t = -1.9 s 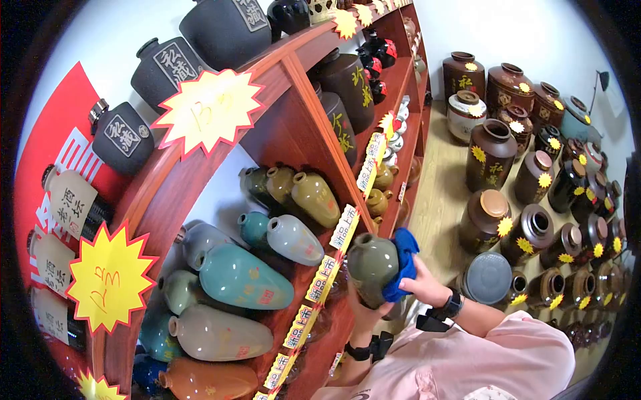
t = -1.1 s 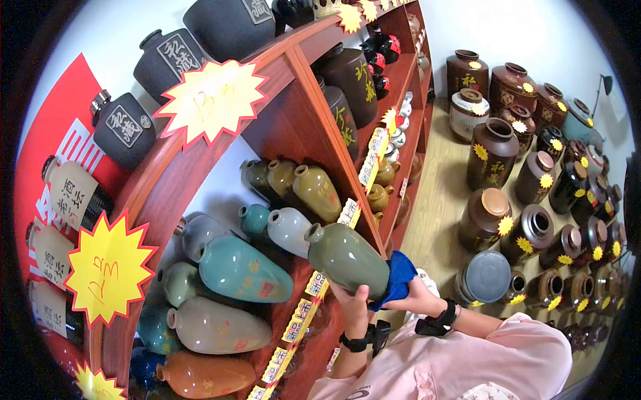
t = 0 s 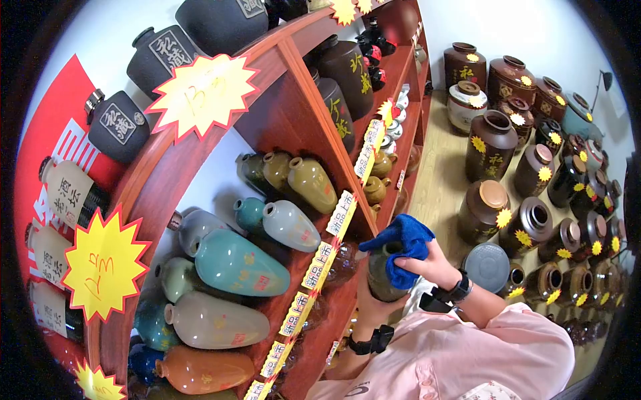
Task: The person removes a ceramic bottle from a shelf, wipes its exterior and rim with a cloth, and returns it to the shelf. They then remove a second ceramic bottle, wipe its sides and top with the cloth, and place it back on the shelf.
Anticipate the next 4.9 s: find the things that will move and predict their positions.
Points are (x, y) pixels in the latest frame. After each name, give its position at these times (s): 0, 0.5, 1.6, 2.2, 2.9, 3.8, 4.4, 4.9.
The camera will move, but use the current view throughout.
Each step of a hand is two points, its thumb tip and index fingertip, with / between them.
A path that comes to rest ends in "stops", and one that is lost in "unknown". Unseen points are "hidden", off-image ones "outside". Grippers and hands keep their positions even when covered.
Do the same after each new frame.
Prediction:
gray-green ceramic bottle: (386, 275) (345, 271) (360, 264) (352, 265) (333, 259) (380, 280) (340, 275) (333, 260)
blue cloth: (407, 243) (391, 273) (399, 249) (389, 257) (390, 269) (410, 252) (393, 274) (399, 281)
left hand: (408, 294)/(376, 257) (368, 296)/(340, 271) (394, 291)/(362, 258) (392, 287)/(362, 258) (357, 282)/(332, 259) (403, 305)/(370, 264) (375, 296)/(336, 270) (367, 273)/(321, 257)
right hand: (396, 265)/(397, 222) (386, 295)/(375, 263) (382, 276)/(384, 226) (378, 280)/(374, 236) (376, 297)/(378, 248) (395, 296)/(385, 241) (385, 285)/(373, 258) (397, 264)/(387, 265)

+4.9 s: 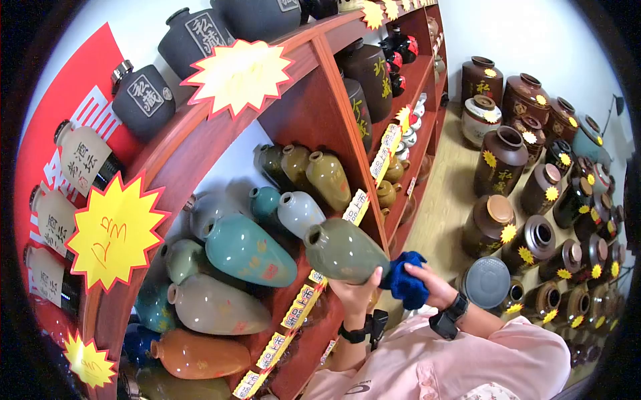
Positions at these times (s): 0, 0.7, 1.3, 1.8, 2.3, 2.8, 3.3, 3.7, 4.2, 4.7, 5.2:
gray-green ceramic bottle: (347, 252) (365, 251) (381, 250) (343, 251) (339, 255) (378, 267) (357, 271) (361, 244) (370, 256) (363, 266) (362, 260)
blue cloth: (408, 279) (372, 271) (408, 216) (401, 266) (398, 255) (394, 236) (405, 272) (411, 258) (406, 240) (405, 259) (409, 291)
left hand: (379, 268)/(335, 249) (402, 270)/(383, 239) (404, 283)/(373, 243) (363, 279)/(337, 250) (358, 267)/(315, 249) (402, 289)/(358, 244) (385, 295)/(328, 258) (370, 268)/(319, 239) (395, 277)/(345, 238) (391, 284)/(333, 250) (369, 283)/(324, 236)
right hand: (408, 263)/(397, 263) (394, 274)/(377, 251) (407, 215)/(390, 201) (390, 286)/(378, 250) (383, 284)/(382, 245) (396, 269)/(385, 224) (396, 256)/(382, 250) (394, 269)/(392, 242) (395, 253)/(387, 229) (393, 267)/(381, 252) (402, 275)/(385, 255)

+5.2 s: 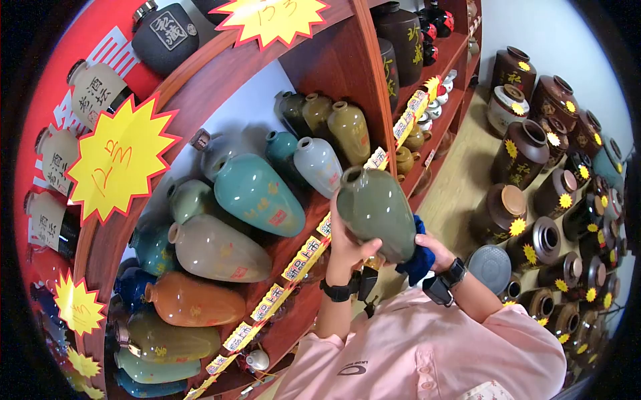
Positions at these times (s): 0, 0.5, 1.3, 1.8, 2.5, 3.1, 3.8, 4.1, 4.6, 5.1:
gray-green ceramic bottle: (377, 214) (364, 209) (387, 212) (376, 221) (355, 201) (315, 120) (302, 70) (297, 77) (279, 90) (272, 88)
blue cloth: (419, 257) (418, 220) (423, 242) (420, 230) (398, 200) (390, 162) (408, 153) (412, 148) (415, 144) (417, 143)
left hand: (381, 239)/(341, 183) (375, 220)/(330, 190) (389, 234)/(359, 178) (360, 207)/(342, 198) (339, 199)/(314, 209) (258, 142)/(256, 186) (225, 97)/(233, 131) (226, 112)/(239, 138) (208, 127)/(224, 145) (210, 115)/(196, 117)
right hand: (415, 237)/(399, 215) (395, 248)/(403, 198) (409, 256)/(408, 213) (401, 258)/(407, 207) (389, 235)/(379, 187) (402, 180)/(373, 151) (417, 163)/(392, 147) (421, 155)/(399, 145) (421, 151)/(404, 145) (420, 147)/(404, 142)

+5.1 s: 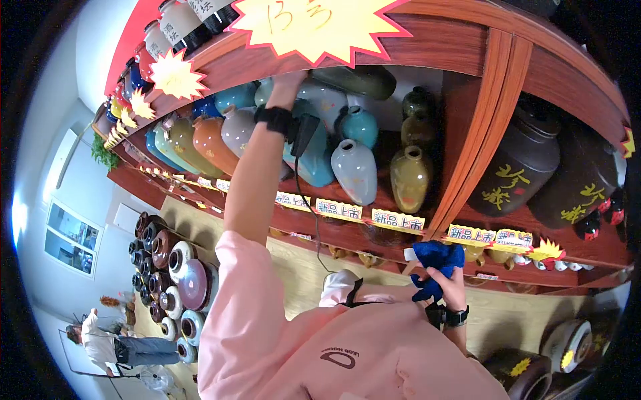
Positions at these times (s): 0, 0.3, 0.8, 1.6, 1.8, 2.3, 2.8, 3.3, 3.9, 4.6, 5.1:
gray-green ceramic bottle: (356, 80) (370, 84) (375, 93) (377, 101) (375, 102) (373, 103) (367, 101) stops
olive-brown ceramic bottle: (412, 179) (412, 179) (412, 179) (412, 179) (412, 179) (412, 179) (412, 179) (412, 179) (412, 175) (403, 224) (359, 233)
blue cloth: (437, 263) (438, 263) (430, 260) (426, 258) (427, 257) (430, 258) (426, 262) (435, 256) (440, 271) (435, 290) (432, 299)
left hand: (309, 55)/(304, 47) (337, 53)/(332, 43) (366, 76)/(362, 62) (378, 88)/(381, 82) (375, 90)/(376, 84) (371, 91)/(371, 88) (376, 85)/(377, 83) (400, 203)/(379, 155) (424, 199)/(399, 158) (398, 247)/(396, 190) (350, 256)/(355, 201)
right hand: (430, 269)/(435, 248) (430, 269)/(437, 251) (422, 266)/(430, 251) (416, 262)/(425, 248) (417, 262)/(426, 247) (422, 263)/(431, 248) (417, 266)/(425, 249) (427, 259)/(436, 245) (432, 272)/(440, 262) (434, 286)/(446, 283) (437, 298)/(451, 294)

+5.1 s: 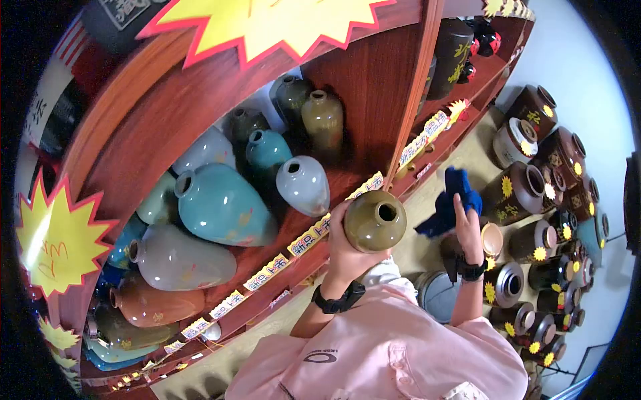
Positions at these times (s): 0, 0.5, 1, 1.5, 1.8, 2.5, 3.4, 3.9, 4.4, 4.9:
olive-brown ceramic bottle: (375, 221) hidden hidden hidden hidden (368, 289) (357, 296) (365, 268) (370, 256) (377, 287)
blue cloth: (452, 203) (346, 280) (369, 309) (368, 321) (367, 317) (387, 308) (381, 316) (393, 312) (390, 290) (410, 290)
left hand: (388, 243)/(348, 202) (368, 292)/(349, 254) (384, 309)/(371, 277) (386, 325)/(381, 292) (385, 320)/(376, 288) (386, 318)/(367, 275) (370, 334)/(350, 290) (372, 314)/(341, 264) (388, 307)/(342, 246) (383, 326)/(373, 269)
right hand: (456, 198)/(456, 187) (349, 311)/(343, 276) (370, 309)/(376, 290) (370, 319)/(366, 312) (369, 321)/(369, 306) (393, 309)/(400, 296) (375, 323)/(382, 277) (380, 330)/(400, 279) (385, 294)/(391, 275) (398, 303)/(421, 263)

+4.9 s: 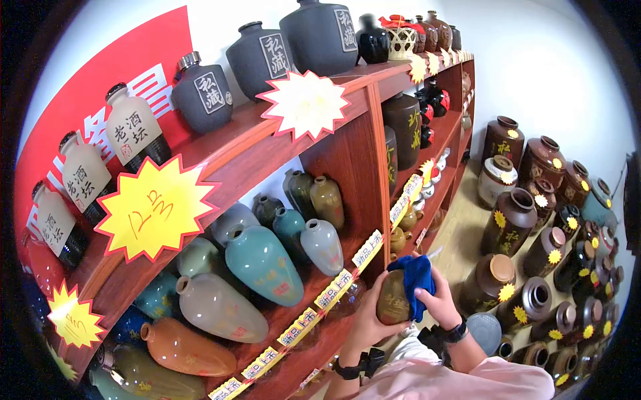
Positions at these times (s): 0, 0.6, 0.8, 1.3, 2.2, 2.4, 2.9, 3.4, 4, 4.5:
olive-brown ceramic bottle: (394, 298) (387, 302) (387, 294) (360, 298) (371, 287) (376, 290) (370, 298) (390, 298) (395, 300) (375, 297)
blue cloth: (417, 280) (409, 288) (409, 302) (397, 328) (400, 313) (405, 308) (414, 299) (416, 297) (416, 290) (402, 323)
left hand: (409, 323)/(384, 273) (405, 326)/(382, 279) (406, 320)/(366, 277) (374, 316)/(335, 292) (390, 310)/(346, 283) (397, 312)/(351, 283) (387, 316)/(340, 291) (403, 321)/(370, 282) (414, 325)/(380, 284) (394, 320)/(349, 292)
right hand: (411, 292)/(417, 257) (413, 285)/(412, 268) (407, 298)/(402, 281) (392, 337)/(380, 305) (398, 318)/(393, 299) (405, 306)/(398, 297) (422, 297)/(416, 285) (409, 303)/(414, 266) (417, 288)/(417, 265) (403, 319)/(390, 299)

